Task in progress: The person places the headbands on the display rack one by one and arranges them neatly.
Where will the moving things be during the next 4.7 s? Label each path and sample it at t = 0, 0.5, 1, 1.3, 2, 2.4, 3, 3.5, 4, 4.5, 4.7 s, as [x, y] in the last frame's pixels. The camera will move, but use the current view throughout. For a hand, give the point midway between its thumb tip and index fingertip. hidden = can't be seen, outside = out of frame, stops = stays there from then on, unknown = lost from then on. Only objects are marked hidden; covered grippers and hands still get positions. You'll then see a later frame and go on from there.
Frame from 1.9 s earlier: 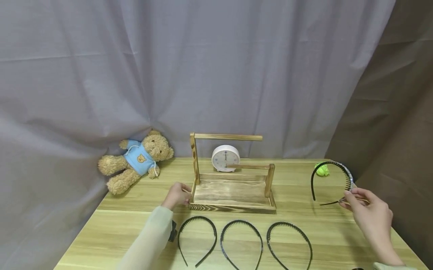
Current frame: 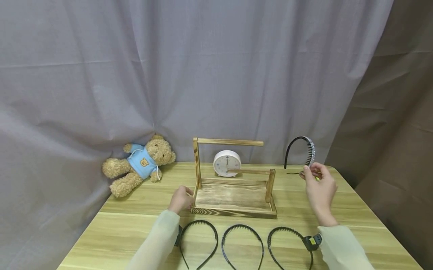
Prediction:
black toothed headband with silver rhinestones: [306, 140] [300, 137] [295, 137] [292, 135] [280, 136] [273, 136] [264, 137] [257, 137] [249, 137] [244, 138] [242, 137]
right hand: [313, 167] [306, 163] [301, 163] [296, 161] [286, 161] [279, 160] [271, 160] [264, 162] [255, 160] [250, 160] [247, 160]

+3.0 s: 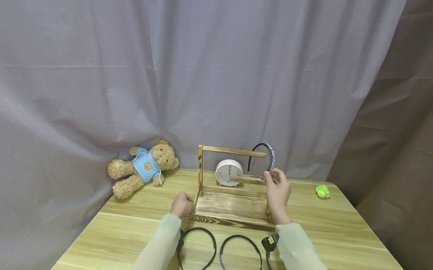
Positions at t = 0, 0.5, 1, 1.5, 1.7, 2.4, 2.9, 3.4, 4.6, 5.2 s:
black toothed headband with silver rhinestones: [268, 147] [261, 147] [253, 147] [248, 147] [246, 146] [237, 148] [232, 147] [227, 148] [216, 148] [214, 149]
right hand: [274, 171] [266, 172] [258, 170] [252, 170] [250, 169] [242, 170] [237, 169] [232, 170] [222, 170] [220, 172]

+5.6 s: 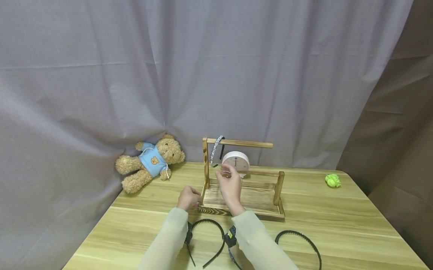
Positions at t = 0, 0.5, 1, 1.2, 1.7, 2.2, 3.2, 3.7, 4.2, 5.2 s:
right hand: [225, 168] [228, 171] [230, 175] [232, 177] [232, 181] [238, 183] [245, 190] [250, 194] [255, 199] [277, 212]

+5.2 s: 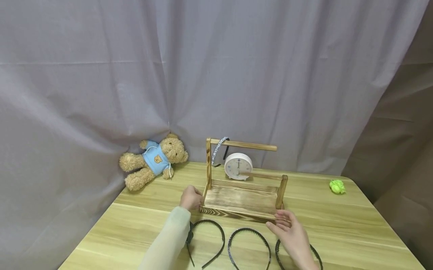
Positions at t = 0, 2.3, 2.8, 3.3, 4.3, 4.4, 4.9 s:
plain black toothed headband: [314, 251] [314, 251] [303, 230] [300, 224] [318, 190] [320, 187] [323, 177]

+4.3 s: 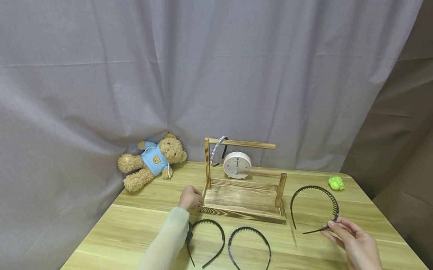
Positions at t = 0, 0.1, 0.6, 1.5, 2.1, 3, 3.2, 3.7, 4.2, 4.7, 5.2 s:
plain black toothed headband: [317, 187] [319, 185] [322, 175] [322, 158] [319, 152] [310, 146] [307, 145] [301, 143] [295, 141] [288, 141] [282, 139]
right hand: [334, 220] [334, 216] [332, 205] [324, 188] [319, 182] [310, 175] [307, 173] [301, 171] [296, 168] [290, 167] [284, 165]

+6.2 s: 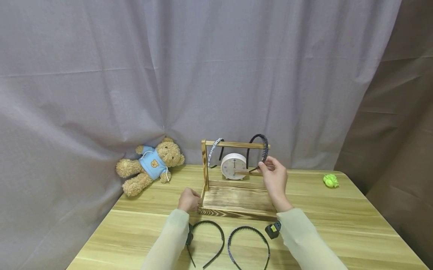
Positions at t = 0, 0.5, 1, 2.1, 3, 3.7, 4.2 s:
plain black toothed headband: [263, 138] [257, 137] [249, 137] [237, 142] [228, 145] stops
right hand: [267, 160] [261, 160] [254, 160] [242, 162] [233, 164] [241, 170] [247, 186]

